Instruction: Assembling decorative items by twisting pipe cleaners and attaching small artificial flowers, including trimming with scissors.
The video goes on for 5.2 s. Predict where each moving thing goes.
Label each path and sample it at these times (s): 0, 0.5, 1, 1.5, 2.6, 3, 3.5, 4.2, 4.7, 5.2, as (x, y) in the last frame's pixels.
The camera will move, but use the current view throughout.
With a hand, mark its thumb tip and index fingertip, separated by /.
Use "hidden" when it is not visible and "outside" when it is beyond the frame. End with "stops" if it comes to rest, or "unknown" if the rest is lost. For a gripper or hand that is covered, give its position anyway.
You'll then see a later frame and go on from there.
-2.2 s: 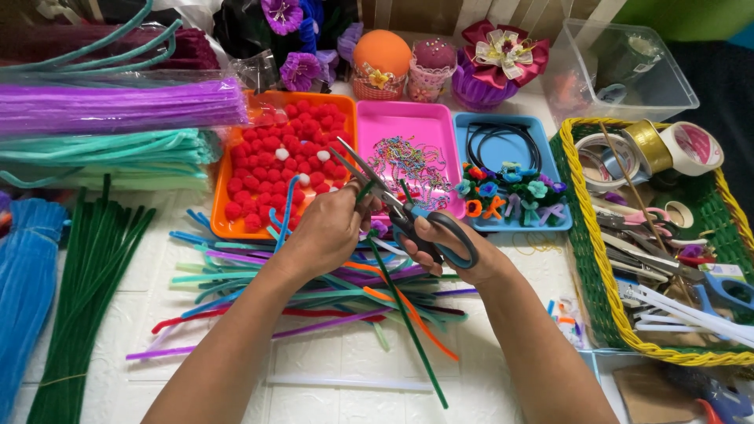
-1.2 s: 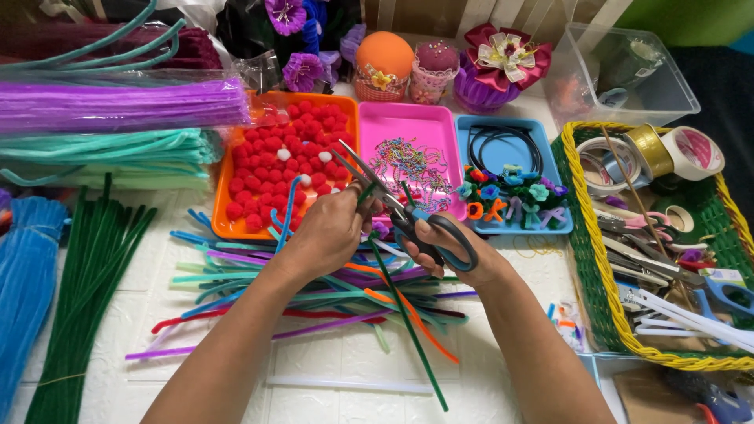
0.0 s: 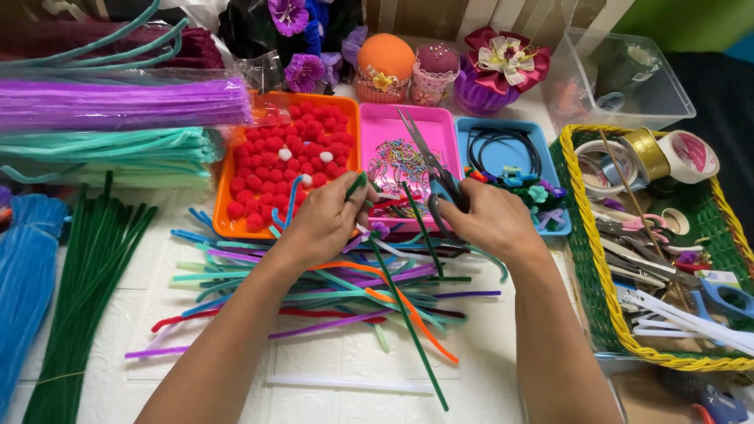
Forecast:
blue-and-black-handled scissors: (437, 174) (420, 177) (418, 162) stops
short dark green pipe cleaner: (356, 186) (357, 187) (357, 175) (379, 194) (390, 195) (392, 194) (390, 195) (389, 196) (385, 200) (387, 191)
left hand: (361, 186)/(371, 204) (366, 193)/(379, 208) (371, 178)/(387, 185) (356, 184)/(367, 185) (398, 209)/(402, 193) (392, 197)/(396, 184) (393, 196)/(394, 194) (394, 191)/(401, 199) (387, 192)/(397, 204) (395, 204)/(399, 196)
right hand: (433, 203)/(460, 216) (430, 197)/(450, 198) (380, 203)/(372, 199) (422, 187)/(418, 197) (414, 208)/(417, 219) (409, 201)/(408, 207) (407, 203)/(397, 195) (412, 196)/(400, 191) (415, 192)/(387, 200) (417, 190)/(394, 199)

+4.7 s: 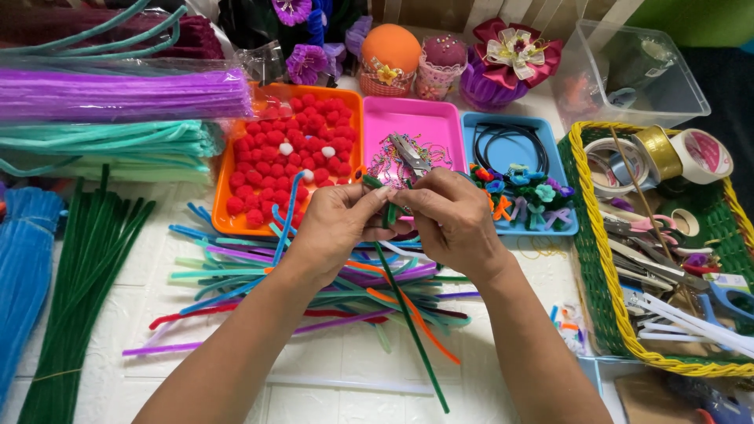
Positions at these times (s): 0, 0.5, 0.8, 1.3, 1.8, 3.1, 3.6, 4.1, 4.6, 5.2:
short dark green pipe cleaner: (388, 199) (390, 190) (391, 191) (396, 191) (397, 192) (402, 205) (415, 205) (417, 201) (397, 202) (393, 202)
left hand: (390, 191)/(400, 203) (398, 204)/(403, 195) (395, 200)/(400, 198) (393, 192)/(397, 193) (393, 190)/(397, 195) (396, 225)/(408, 236) (412, 216)/(413, 208) (415, 213)/(412, 221) (404, 197)/(410, 189) (394, 201)/(391, 197)
right hand: (419, 192)/(391, 201) (421, 190)/(398, 199) (421, 194)/(401, 192) (421, 192)/(416, 193) (413, 195)/(411, 197) (410, 205)/(404, 203) (419, 194)/(414, 201) (428, 191)/(422, 197) (421, 191)/(402, 184) (399, 213)/(389, 222)

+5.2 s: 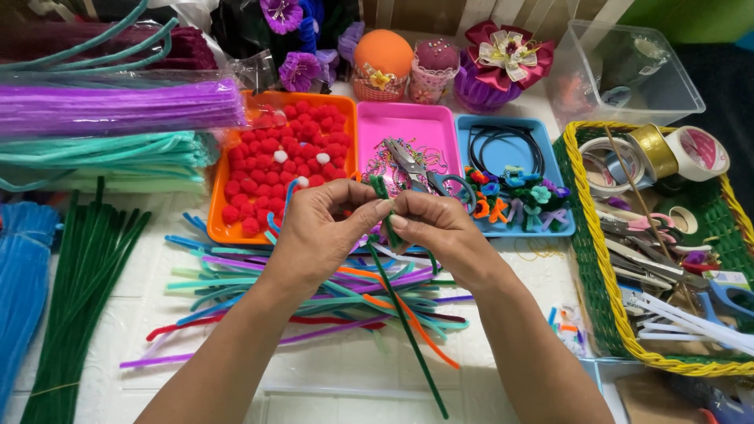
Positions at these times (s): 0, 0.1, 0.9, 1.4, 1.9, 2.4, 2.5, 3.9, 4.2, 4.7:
short dark green pipe cleaner: (386, 207) (386, 208) (385, 214) (394, 208) (402, 204) (409, 232) (417, 250) (407, 202) (411, 207) (412, 226)
left hand: (387, 206)/(384, 202) (387, 206)/(386, 206) (389, 214)/(395, 207) (396, 202)/(390, 202) (404, 206)/(403, 205) (404, 223)/(415, 226) (410, 244)/(425, 243) (406, 226)/(404, 235) (395, 227)/(411, 185) (400, 216)/(393, 220)
right hand: (393, 218)/(383, 227) (394, 221)/(385, 230) (406, 217)/(396, 231) (402, 220)/(398, 211) (415, 206)/(406, 213) (423, 231)/(412, 235) (425, 244)/(412, 240) (415, 210)/(419, 222) (423, 211)/(425, 223) (430, 217)/(429, 222)

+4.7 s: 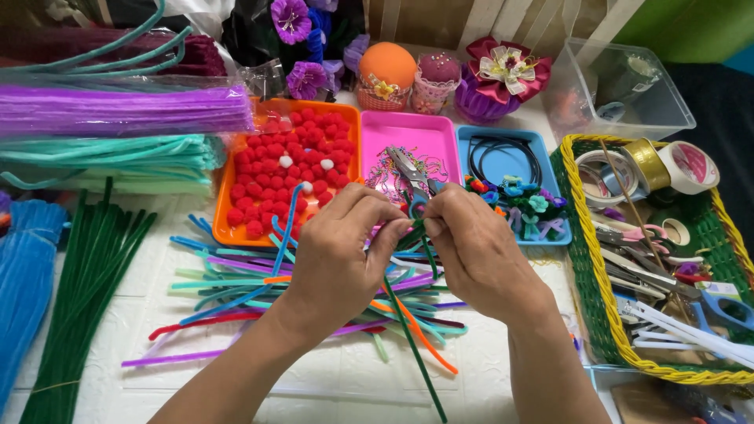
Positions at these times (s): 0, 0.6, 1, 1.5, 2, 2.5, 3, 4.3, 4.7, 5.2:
short dark green pipe cleaner: (416, 230) (415, 232) (415, 219) (401, 207) (397, 220) (392, 236) (400, 202) (393, 197) (390, 199) (388, 200)
left hand: (405, 219)/(399, 223) (414, 239)/(414, 230) (406, 222)/(406, 218) (393, 207)/(399, 197) (394, 197)/(425, 189) (391, 209)/(411, 211) (396, 201)/(399, 177) (402, 201)/(412, 190) (393, 204)/(392, 199) (396, 204)/(397, 209)
right hand: (433, 221)/(433, 226) (435, 223)/(433, 237) (424, 217)/(438, 234) (406, 216)/(387, 232) (410, 224)/(384, 230) (403, 223)/(380, 236) (408, 210)/(387, 226) (412, 205)/(392, 201) (405, 205)/(384, 223) (406, 208)/(389, 220)

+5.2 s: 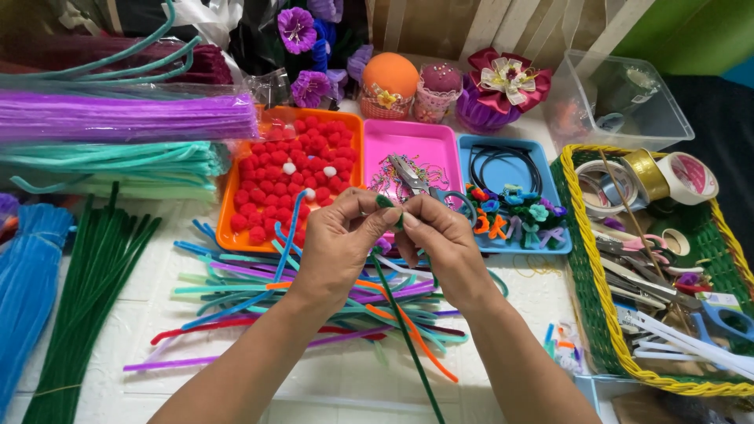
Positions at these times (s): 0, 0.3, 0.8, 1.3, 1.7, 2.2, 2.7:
short dark green pipe cleaner: (390, 207) (391, 211) (392, 213) (359, 188) stops
left hand: (398, 211)/(399, 216) (399, 215)/(398, 217) (401, 220)/(397, 213) (372, 184)/(365, 186) (371, 185)/(362, 187) (368, 183)/(363, 188) (377, 189)/(378, 193)
right hand: (407, 216)/(391, 227) (407, 225)/(398, 229) (412, 223)/(402, 231) (400, 226)/(377, 202) (405, 225)/(382, 194) (404, 233)/(386, 190) (384, 229)/(378, 192)

